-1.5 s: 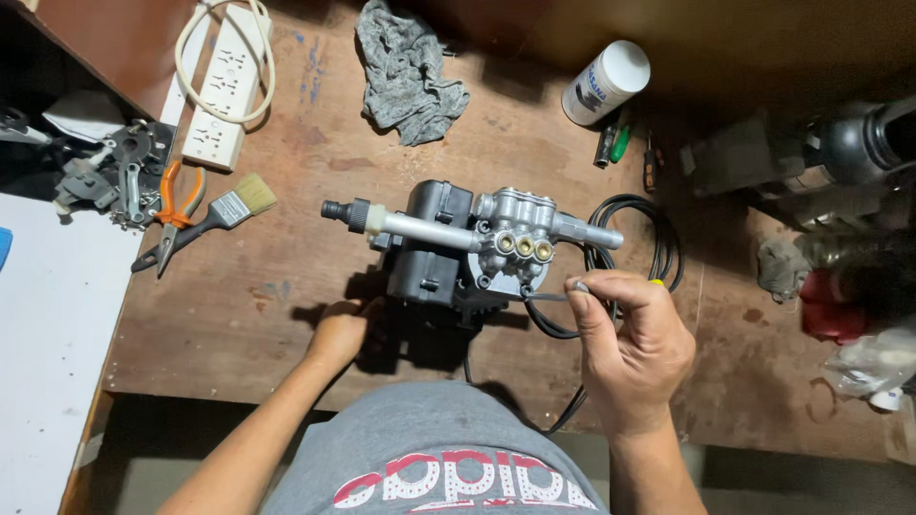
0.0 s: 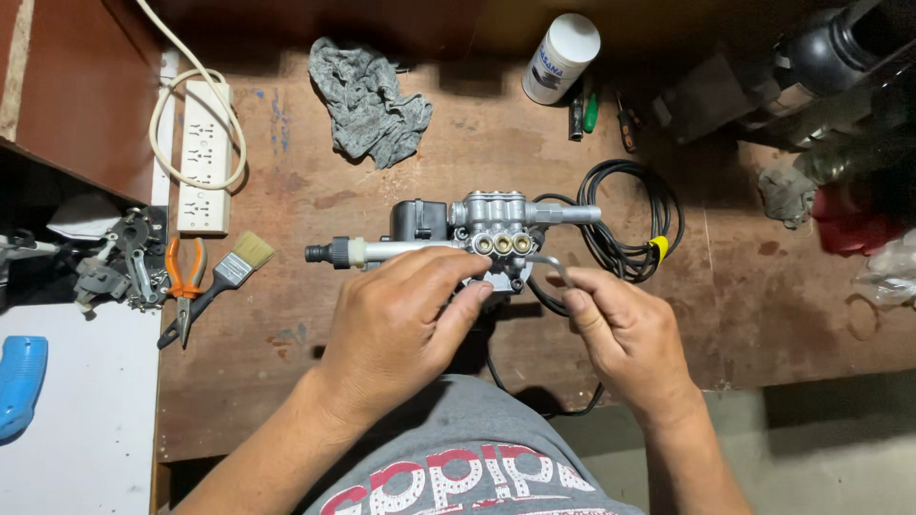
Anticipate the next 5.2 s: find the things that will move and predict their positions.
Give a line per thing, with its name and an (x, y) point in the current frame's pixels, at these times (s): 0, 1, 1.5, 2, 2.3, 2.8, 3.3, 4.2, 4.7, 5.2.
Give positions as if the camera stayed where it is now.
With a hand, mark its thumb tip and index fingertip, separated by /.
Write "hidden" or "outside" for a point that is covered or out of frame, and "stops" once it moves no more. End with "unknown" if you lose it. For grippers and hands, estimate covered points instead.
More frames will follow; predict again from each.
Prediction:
pressure washer pump and motor assembly: (494, 240) (492, 243) (498, 241) (485, 253) (491, 259) (495, 247) (491, 246) (488, 243) (489, 236) (483, 234)
silver hex key: (551, 265) hidden hidden hidden hidden (518, 280) (501, 292) hidden hidden hidden
left hand: (487, 284)/(484, 265) (492, 295)/(501, 299) (492, 285)/(495, 294) (509, 291)/(508, 310) (530, 290)/(516, 314) (538, 284)/(507, 309) (524, 281)/(502, 319) (462, 283)/(444, 280) (453, 271)/(441, 269) (459, 266)/(440, 257)
right hand: (570, 296)/(560, 278) (562, 353)/(541, 331) (575, 215)/(559, 182) (540, 216)/(533, 212) (545, 221)/(543, 218) (526, 223)/(535, 216) (527, 231)/(533, 215) (530, 244)/(530, 229) (524, 223)/(534, 211) (518, 220)/(497, 192)

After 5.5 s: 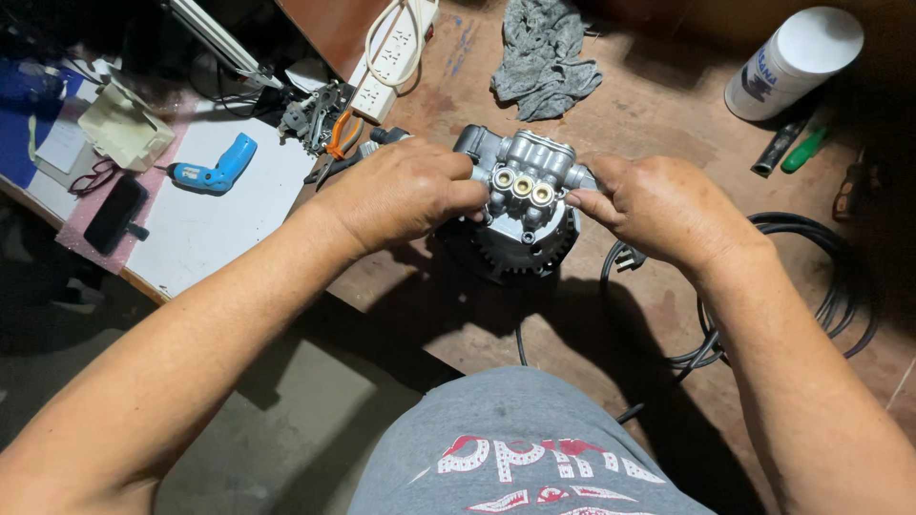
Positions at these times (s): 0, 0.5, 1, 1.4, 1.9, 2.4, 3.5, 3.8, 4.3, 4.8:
pressure washer pump and motor assembly: (521, 189) (521, 208) (524, 199) (512, 188) (509, 185) (507, 185) (518, 189) (521, 199) (517, 193) (511, 192)
silver hex key: hidden hidden hidden (473, 205) (406, 204) (493, 105) (562, 222) (568, 217) (582, 239) (596, 250)
left hand: (485, 210)/(471, 199) (487, 234)/(461, 222) (494, 231)/(457, 208) (487, 207)/(489, 234) (401, 209)/(432, 220) (515, 128)/(526, 113) (562, 163)/(579, 158) (562, 161)/(579, 161) (571, 236)/(572, 206) (587, 244)/(575, 205)
right hand: (572, 193)/(585, 181) (565, 213)/(596, 202) (569, 202)/(599, 195) (550, 213)/(597, 225) (606, 224)/(618, 193) (685, 285)/(685, 268) (563, 248)/(572, 243) (586, 243)/(583, 252) (570, 243)/(640, 219) (621, 283)/(641, 234)

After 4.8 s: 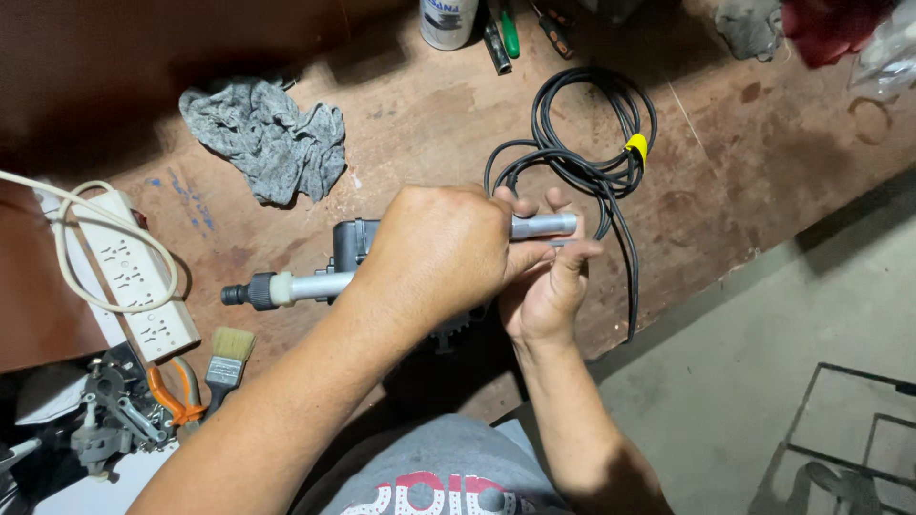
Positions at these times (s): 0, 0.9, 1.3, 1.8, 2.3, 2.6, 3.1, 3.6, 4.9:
pressure washer pump and motor assembly: (429, 272) (451, 273) (454, 269) (437, 266) (441, 267) (439, 271) (443, 271) (448, 307) (462, 283)
silver hex key: (555, 243) (478, 172) (499, 198) (431, 154) hidden hidden hidden hidden (546, 260)
left hand: (552, 248)/(492, 229) (497, 202)/(476, 164) (515, 174)/(530, 185) (425, 177)/(431, 153) (384, 248)/(373, 253) (400, 235)/(385, 245) (404, 252)/(389, 262) (415, 234)/(421, 262) (435, 241)/(408, 202)
right hand: (599, 245)/(550, 196) (548, 203)/(553, 190) (528, 209)/(536, 191) (538, 151)/(533, 130) (447, 200)/(441, 178) (448, 198)/(446, 167) (443, 198)/(445, 162) (441, 195)/(404, 155) (568, 250)/(551, 252)

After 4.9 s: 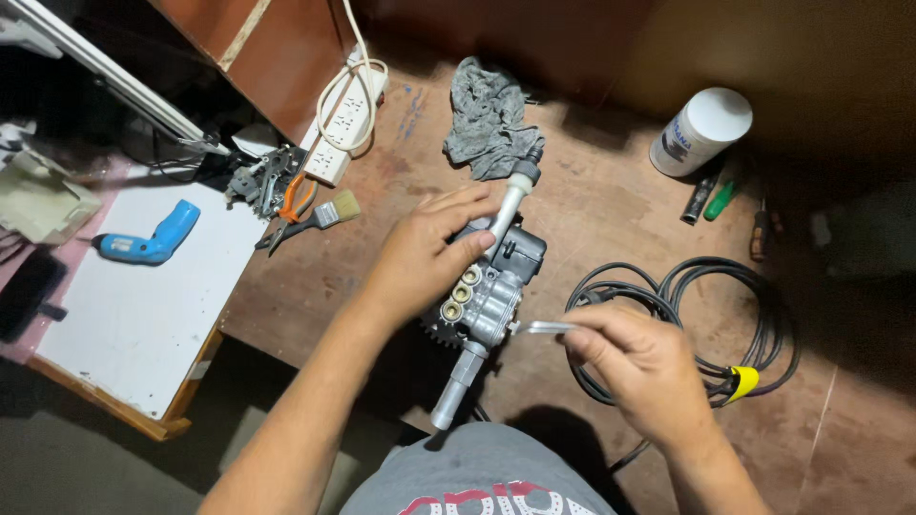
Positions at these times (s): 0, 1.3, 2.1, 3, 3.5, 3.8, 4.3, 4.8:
pressure washer pump and motor assembly: (484, 286) (489, 277) (484, 264) (483, 256) (473, 259) (473, 244) (488, 274) (499, 296)
silver hex key: (547, 328) (522, 265) (518, 253) (541, 241) (497, 213) (508, 216) (573, 249) (566, 278)
left hand: (492, 238)/(503, 202) (494, 283)/(500, 254) (542, 271)/(499, 257) (523, 261)/(500, 261) (516, 263)/(495, 258) (520, 254)/(501, 263) (525, 314)/(459, 246) (525, 356)/(501, 275)
right hand: (567, 336)/(556, 327) (544, 283)/(536, 264) (543, 256)/(512, 247) (634, 200)/(623, 122) (534, 111)/(501, 61) (518, 208)/(519, 176) (557, 256)/(572, 256) (562, 272)/(567, 281)

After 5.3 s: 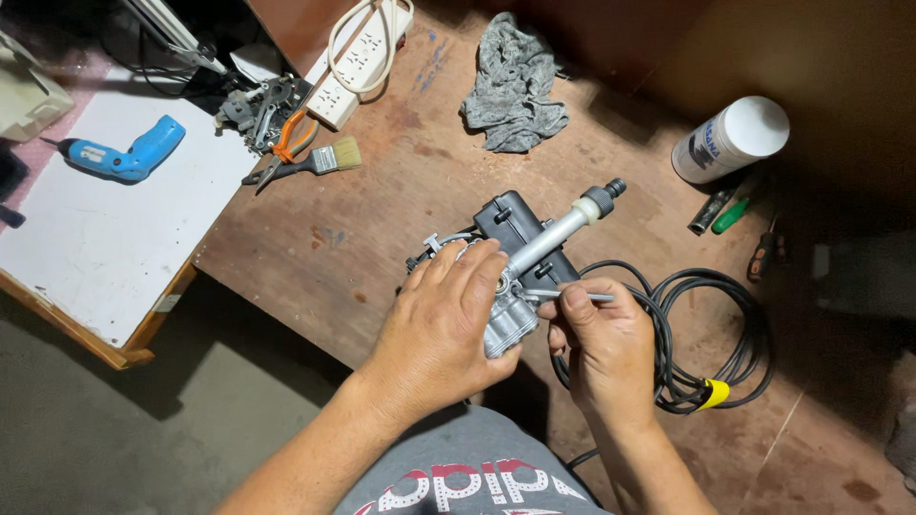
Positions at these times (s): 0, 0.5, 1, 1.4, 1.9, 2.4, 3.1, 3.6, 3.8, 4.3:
pressure washer pump and motor assembly: (501, 286) (505, 281) (505, 283) (501, 283) (504, 274) (501, 262) (489, 281) (479, 298) (478, 303) (489, 301)
silver hex key: (567, 295) (561, 320) (568, 303) (565, 280) (560, 287) (536, 259) (501, 218) (487, 214) (503, 169) (556, 323)
left hand: (512, 345)/(501, 258) (522, 335)/(502, 256) (519, 344)/(501, 256) (517, 348)/(500, 256) (560, 351)/(515, 258) (541, 331)/(540, 231) (498, 296)/(479, 197) (460, 292)/(466, 229) (462, 307)/(469, 251) (513, 320)/(519, 311)
right hand: (570, 290)/(567, 296) (568, 318)/(558, 321) (567, 300)/(563, 304) (557, 278)/(563, 289) (557, 284)/(564, 294) (663, 225)/(687, 178) (495, 233)/(504, 244) (479, 228)/(483, 219) (505, 181)/(495, 177) (578, 341)/(565, 310)

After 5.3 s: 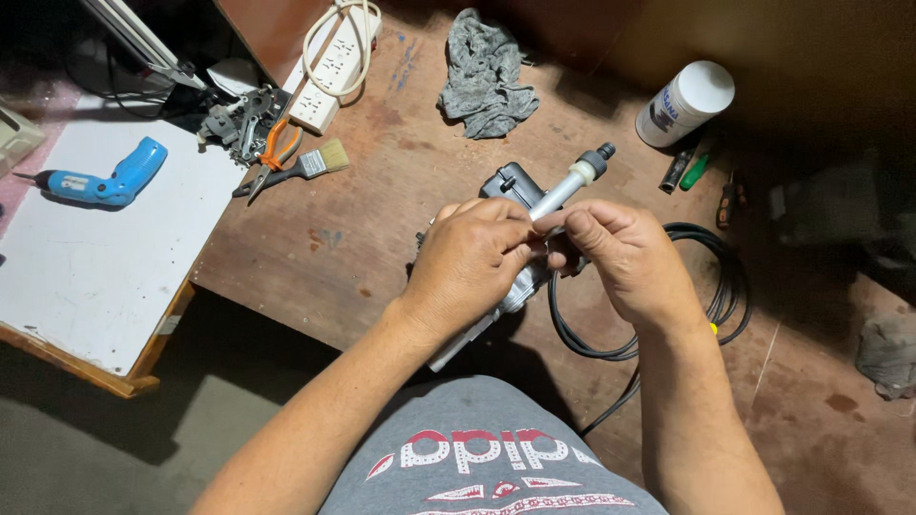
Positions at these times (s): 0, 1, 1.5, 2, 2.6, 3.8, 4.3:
pressure washer pump and motor assembly: (508, 257) (513, 262) (503, 271) (518, 265) (516, 246) (512, 275) (474, 246)
silver hex key: (551, 233) (533, 221) hidden hidden (550, 246) (571, 245) (540, 207)
left hand: (531, 248)/(536, 246) (523, 227)/(533, 218) (569, 222)/(536, 212) (530, 252)/(529, 262) (554, 273)/(529, 279) (598, 219)/(593, 212) (460, 184)/(474, 189)
right hand: (569, 212)/(539, 221) (537, 222)/(544, 249) (546, 239)/(539, 255) (544, 243)/(534, 244) (528, 241)/(522, 229) (545, 246)/(549, 250) (498, 203)/(511, 200)

